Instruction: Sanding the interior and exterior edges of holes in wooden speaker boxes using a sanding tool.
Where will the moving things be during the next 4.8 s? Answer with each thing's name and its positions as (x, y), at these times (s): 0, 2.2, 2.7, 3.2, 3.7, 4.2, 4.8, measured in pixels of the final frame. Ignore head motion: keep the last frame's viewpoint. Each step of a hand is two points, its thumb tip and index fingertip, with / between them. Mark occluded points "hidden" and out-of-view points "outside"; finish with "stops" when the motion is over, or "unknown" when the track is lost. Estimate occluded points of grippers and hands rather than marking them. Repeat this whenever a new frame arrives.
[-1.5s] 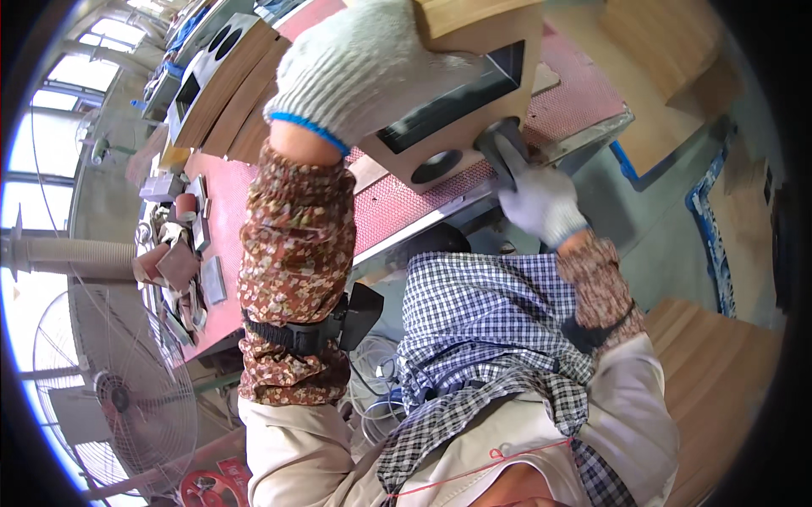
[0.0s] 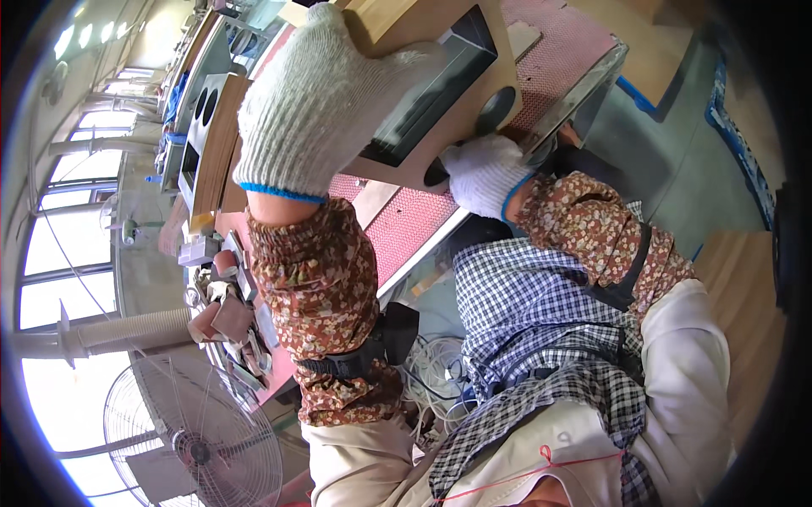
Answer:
dark gray sanding tool: (444, 165) (444, 183) (455, 187) (444, 190) (442, 173) stops
left hand: (446, 54)/(363, 44) (465, 44)/(370, 26) (452, 38)/(361, 29) (423, 47)/(353, 34) (416, 55)/(336, 44) (423, 51)/(341, 42) (418, 42)/(350, 30)
right hand: (451, 178)/(460, 168) (448, 196)/(443, 190) (449, 193)/(444, 187) (441, 198)/(431, 171) (450, 186)/(448, 164) (441, 187)/(440, 169) (442, 186)/(437, 172)

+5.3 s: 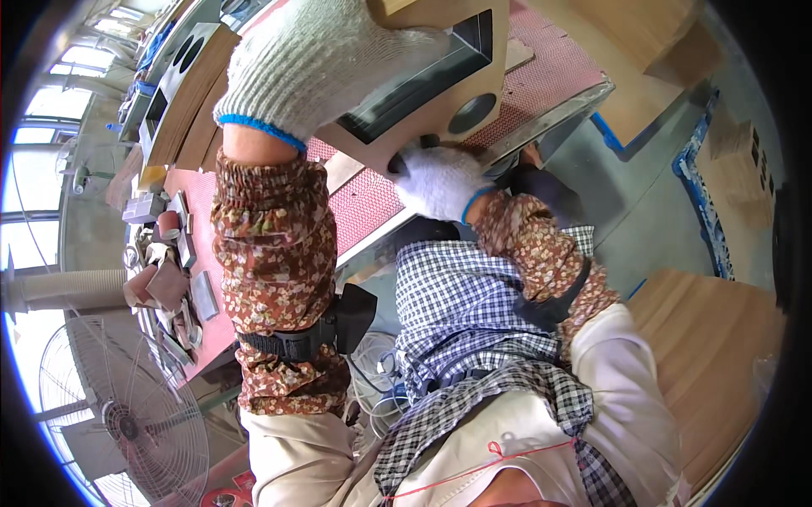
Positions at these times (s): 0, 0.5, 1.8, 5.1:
left hand: (491, 46)/outside (462, 47)/(378, 9) (443, 43)/(362, 2) (465, 42)/(362, 25)
right hand: (399, 176)/(406, 179) (400, 183)/(402, 169) (399, 185)/(402, 168) (418, 199)/(410, 150)

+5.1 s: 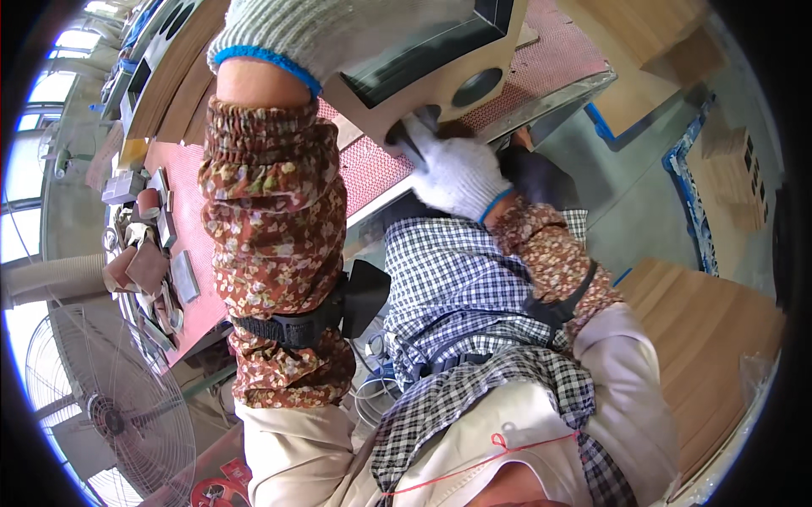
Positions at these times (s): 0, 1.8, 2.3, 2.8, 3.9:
left hand: (493, 7)/outside (511, 16)/outside (494, 27)/outside (492, 23)/outside outside
right hand: (416, 172)/(408, 122) (391, 159)/(391, 144) (386, 144)/(391, 127) (406, 156)/(411, 135) (408, 155)/(408, 138)

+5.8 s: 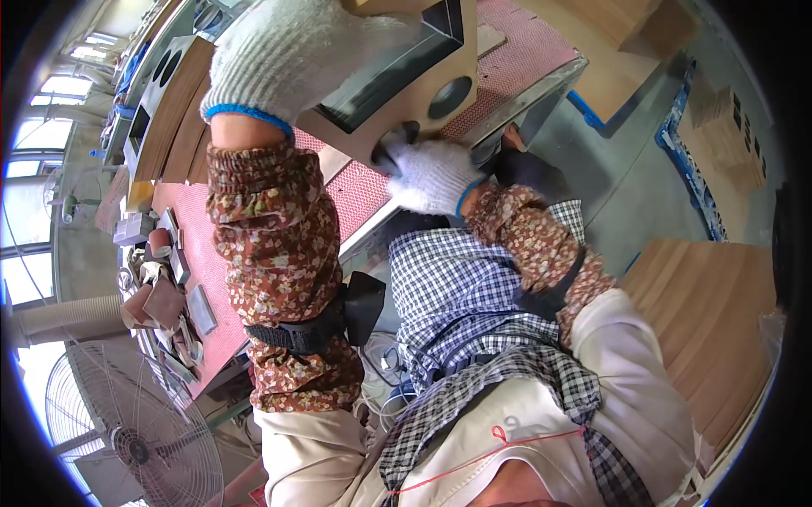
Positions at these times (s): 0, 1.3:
dark gray sanding tool: (388, 155) (395, 170)
left hand: (445, 23)/(341, 1) (439, 35)/outside
right hand: (396, 172)/(392, 151) (378, 155)/(386, 170)

